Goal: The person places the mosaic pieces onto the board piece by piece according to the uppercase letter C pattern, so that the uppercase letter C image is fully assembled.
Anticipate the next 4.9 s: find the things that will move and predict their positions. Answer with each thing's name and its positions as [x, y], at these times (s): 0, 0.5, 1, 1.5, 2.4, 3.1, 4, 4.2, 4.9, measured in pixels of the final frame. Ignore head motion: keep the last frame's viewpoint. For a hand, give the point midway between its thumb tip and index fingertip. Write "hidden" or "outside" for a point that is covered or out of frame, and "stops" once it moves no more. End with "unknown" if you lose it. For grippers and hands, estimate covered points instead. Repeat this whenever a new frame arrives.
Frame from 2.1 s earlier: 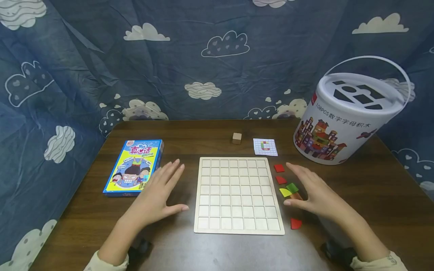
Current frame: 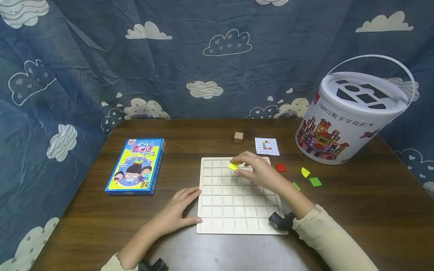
red square tile: [281, 168] [281, 168] [281, 168] [281, 168] [281, 168] [280, 162] [236, 165] [235, 169] [236, 171]
right hand: [239, 167] [233, 172] [232, 171] [239, 166] [285, 166] [283, 163] [241, 165] [240, 169] [241, 171]

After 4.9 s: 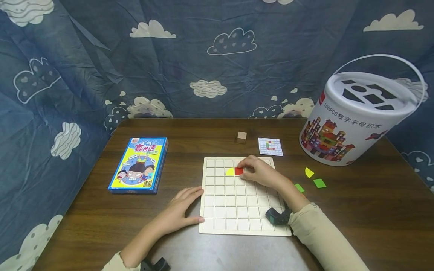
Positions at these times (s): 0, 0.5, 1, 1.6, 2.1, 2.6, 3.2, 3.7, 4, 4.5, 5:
yellow quarter-circle tile: [309, 172] [309, 172] [309, 172] [305, 175] [303, 177] [301, 177] [281, 164] [250, 165] [251, 170] [249, 171] [248, 172]
right hand: [244, 171] [262, 161] [302, 165] [306, 172] [307, 176] [304, 175] [283, 165] [254, 165] [254, 169] stops

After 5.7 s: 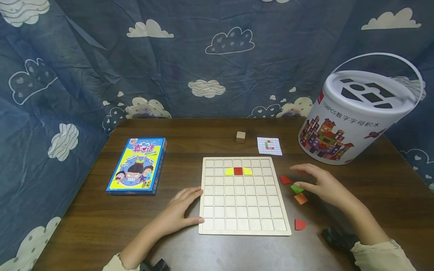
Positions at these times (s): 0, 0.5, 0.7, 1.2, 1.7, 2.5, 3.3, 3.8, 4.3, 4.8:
green square tile: [296, 188] [296, 187] [295, 187] [293, 180] [253, 180] [231, 180] stops
right hand: [296, 175] [301, 185] [300, 185] [297, 180] [259, 180] [236, 180] [236, 180] [242, 182] [289, 176] [318, 183]

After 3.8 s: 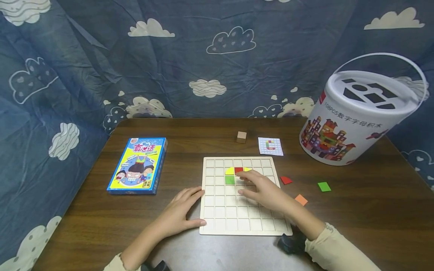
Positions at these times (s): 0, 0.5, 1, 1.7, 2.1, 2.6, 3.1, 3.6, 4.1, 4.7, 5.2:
green square tile: [324, 187] [324, 187] [324, 187] [320, 188] [295, 182] [246, 185] [234, 191] [230, 189] stops
right hand: [243, 182] [290, 177] [319, 184] [321, 187] [297, 182] [250, 186] [237, 192] [234, 189] [238, 189] [281, 199] [299, 222]

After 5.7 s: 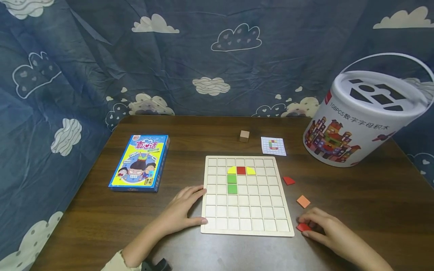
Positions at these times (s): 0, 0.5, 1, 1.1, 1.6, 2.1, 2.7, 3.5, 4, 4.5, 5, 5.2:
red quarter-circle tile: [303, 227] [295, 215] [252, 203] [245, 203] [234, 199] stops
orange square tile: [303, 201] [303, 201] [303, 201] [303, 201] [303, 201] [303, 201] [303, 201] [303, 201] [301, 201] [294, 197] [259, 195] [249, 199]
right hand: [305, 226] [297, 215] [256, 204] [249, 204] [237, 201] [238, 200] [247, 196] [303, 199] [305, 201] [298, 197] [263, 195] [254, 198]

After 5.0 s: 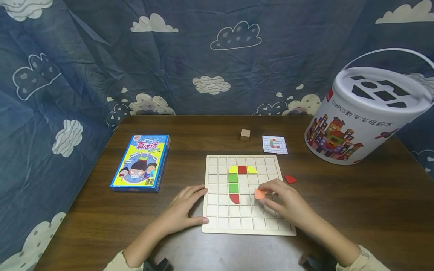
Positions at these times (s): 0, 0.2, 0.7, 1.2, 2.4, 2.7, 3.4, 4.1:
orange square tile: [260, 194] [250, 199] [245, 198] stops
red quarter-circle tile: [290, 179] [290, 179] [290, 179] [290, 179] [291, 182] [291, 183] [279, 187] [256, 198]
right hand: [264, 195] [255, 198] [250, 197] [254, 194] [295, 182] [294, 181] [282, 187] [259, 198]

